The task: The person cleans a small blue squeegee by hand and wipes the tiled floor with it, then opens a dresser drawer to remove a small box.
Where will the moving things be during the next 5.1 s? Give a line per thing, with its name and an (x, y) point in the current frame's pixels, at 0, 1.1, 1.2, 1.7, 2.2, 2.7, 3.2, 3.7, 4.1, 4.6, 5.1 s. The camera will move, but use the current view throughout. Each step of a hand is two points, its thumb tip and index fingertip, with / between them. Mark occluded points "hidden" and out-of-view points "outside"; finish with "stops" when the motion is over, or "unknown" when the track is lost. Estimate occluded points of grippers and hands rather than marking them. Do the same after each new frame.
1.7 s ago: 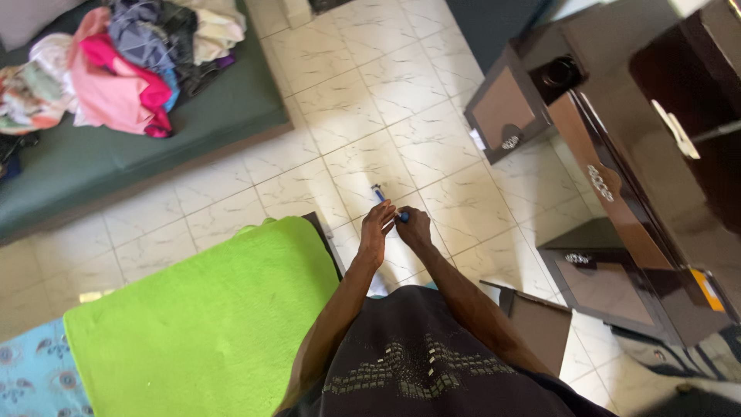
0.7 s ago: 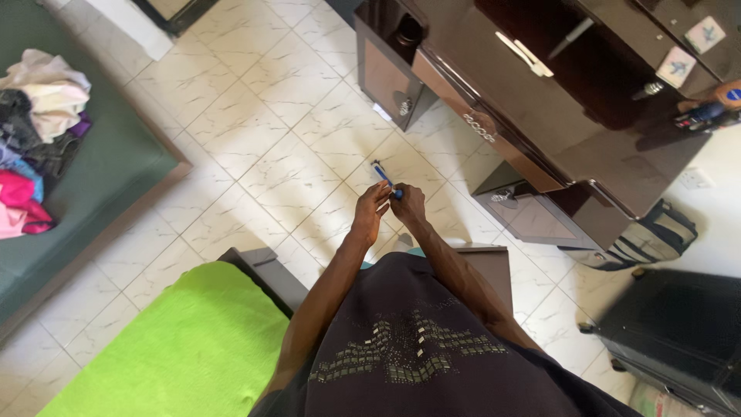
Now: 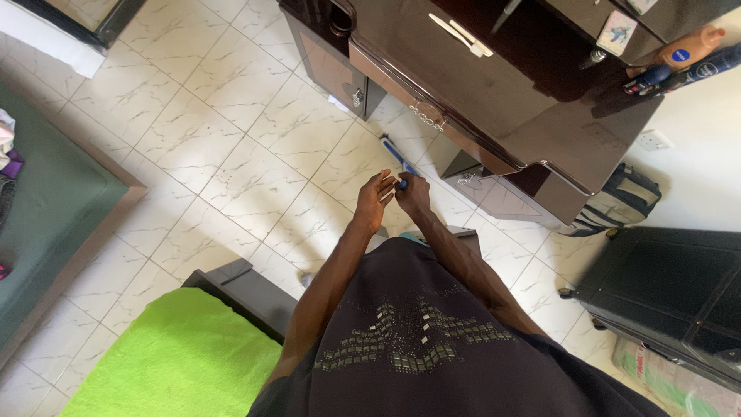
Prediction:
blue long-handled broom: (399, 161) (404, 152) (408, 148) (430, 139) (435, 133) (404, 118) (396, 116) (390, 110) (376, 104) (376, 111) (389, 115)
left hand: (380, 173)/(390, 171) (384, 159)/(393, 159) (387, 155)/(396, 156) (398, 140)/(407, 145) (402, 133)/(410, 139) (373, 134)/(382, 135) (370, 132)/(380, 131) (370, 131)/(380, 132) (360, 135)/(372, 134) (356, 136)/(368, 134) (363, 151)/(374, 151)
right hand: (397, 184)/(399, 176) (399, 172)/(404, 170) (401, 169)/(406, 167) (414, 156)/(417, 152) (421, 141)/(426, 140) (407, 146)/(412, 140) (396, 142)/(398, 135) (384, 125)/(385, 119) (381, 129)/(380, 124) (375, 134)/(375, 133) (390, 144)/(391, 140)

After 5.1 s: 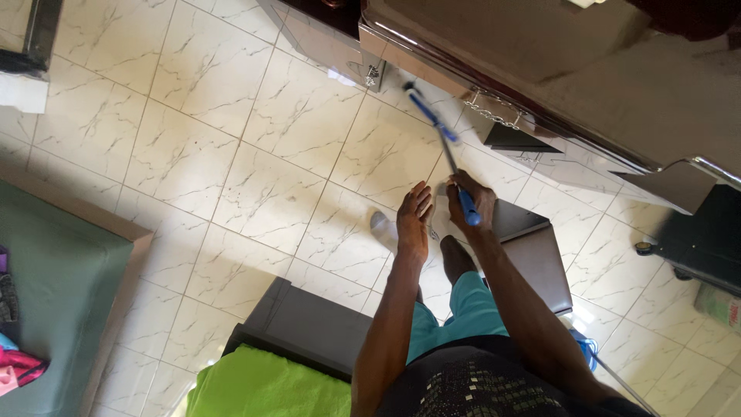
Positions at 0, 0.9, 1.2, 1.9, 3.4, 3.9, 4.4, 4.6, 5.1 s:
blue long-handled broom: (443, 139) (433, 167) (379, 185) (364, 200) (311, 213) (338, 179) (292, 177) (301, 132) (270, 115)
left hand: (410, 193)/(423, 183) (408, 201)/(418, 193) (382, 211)/(390, 199) (369, 239)/(379, 226) (311, 238)/(328, 221) (299, 231)/(319, 211) (277, 216)/(299, 196) (274, 203)/(295, 185) (264, 167)/(283, 149)
right hand: (452, 184)/(452, 177) (437, 198)/(436, 197) (398, 205)/(400, 204) (380, 215)/(381, 215) (334, 242)/(335, 230) (341, 209)/(343, 204) (314, 178)/(315, 176) (314, 151)/(318, 154) (291, 123)/(294, 122)

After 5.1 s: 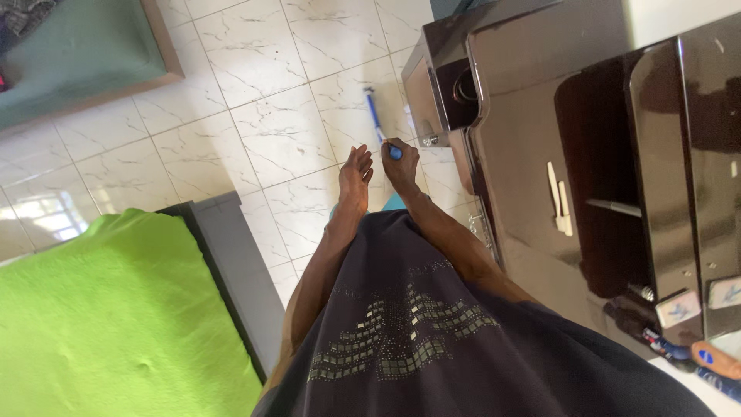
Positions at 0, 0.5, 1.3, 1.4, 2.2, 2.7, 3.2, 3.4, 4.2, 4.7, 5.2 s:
blue long-handled broom: (379, 127) (379, 117) (366, 115) (362, 118) (351, 195) (338, 253) (333, 285) (331, 268) (327, 246) (312, 198) (328, 192)
left hand: (352, 150)/(365, 147) (358, 136)/(370, 132) (342, 149)/(352, 140) (335, 156)/(345, 146) (304, 247)/(311, 228) (326, 279)/(332, 258) (338, 289)/(340, 271) (339, 285)/(341, 267) (329, 264)/(331, 246) (320, 247)/(322, 229) (315, 225)/(318, 209)
right hand: (385, 142)/(386, 142) (390, 116)/(395, 118) (376, 107)/(377, 110) (374, 110)/(376, 111) (362, 181)/(361, 178) (345, 247)/(343, 241) (349, 269)/(344, 263) (348, 259)/(346, 253) (346, 230)/(343, 227) (332, 199)/(333, 197) (343, 184)/(340, 179)

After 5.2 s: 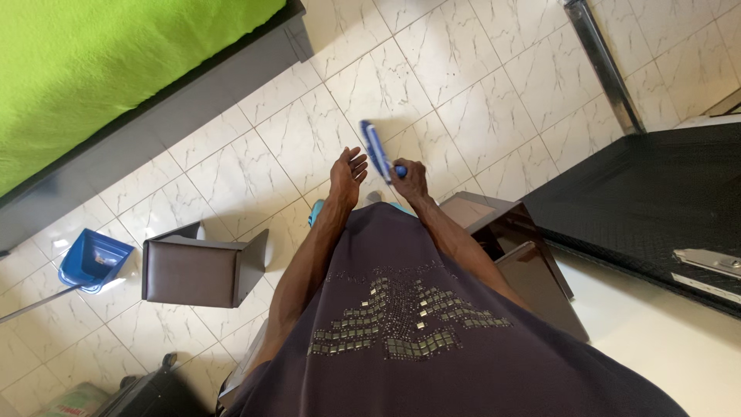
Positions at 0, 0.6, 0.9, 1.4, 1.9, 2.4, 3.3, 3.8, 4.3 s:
blue long-handled broom: (379, 156) (384, 154) (380, 147) (319, 129) (337, 107) (291, 91) (280, 67) (351, 55) (315, 45)
left hand: (346, 151)/(359, 150) (352, 149)/(364, 147) (338, 145)/(351, 144) (298, 116)/(313, 115) (275, 101)/(292, 104) (273, 86)/(291, 91) (272, 69)/(290, 73) (284, 53)/(300, 61) (296, 39)/(311, 47)
right hand: (391, 169)/(393, 165) (399, 164)/(400, 161) (383, 152)/(384, 151) (330, 131)/(331, 127) (341, 118)/(343, 117) (307, 109)/(308, 107) (300, 92)/(302, 89) (339, 75)/(341, 73) (331, 62)/(333, 60)

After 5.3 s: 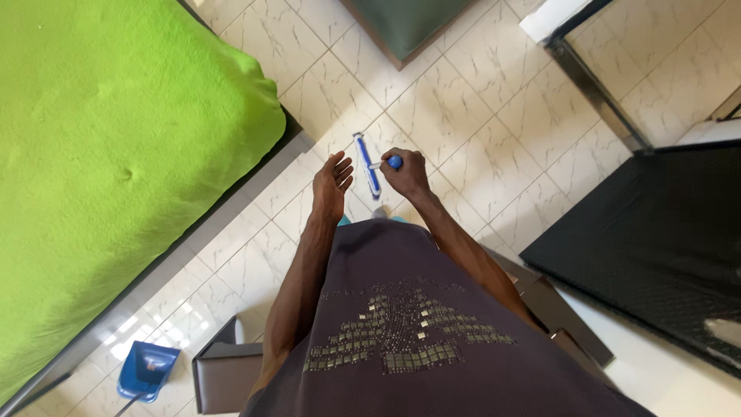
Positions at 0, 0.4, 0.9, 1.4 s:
blue long-handled broom: (372, 166) (365, 123) outside outside
left hand: (332, 157)/(343, 153) (322, 105)/(337, 100) outside outside
right hand: (384, 163)/(384, 158) (385, 109)/(384, 105) outside outside

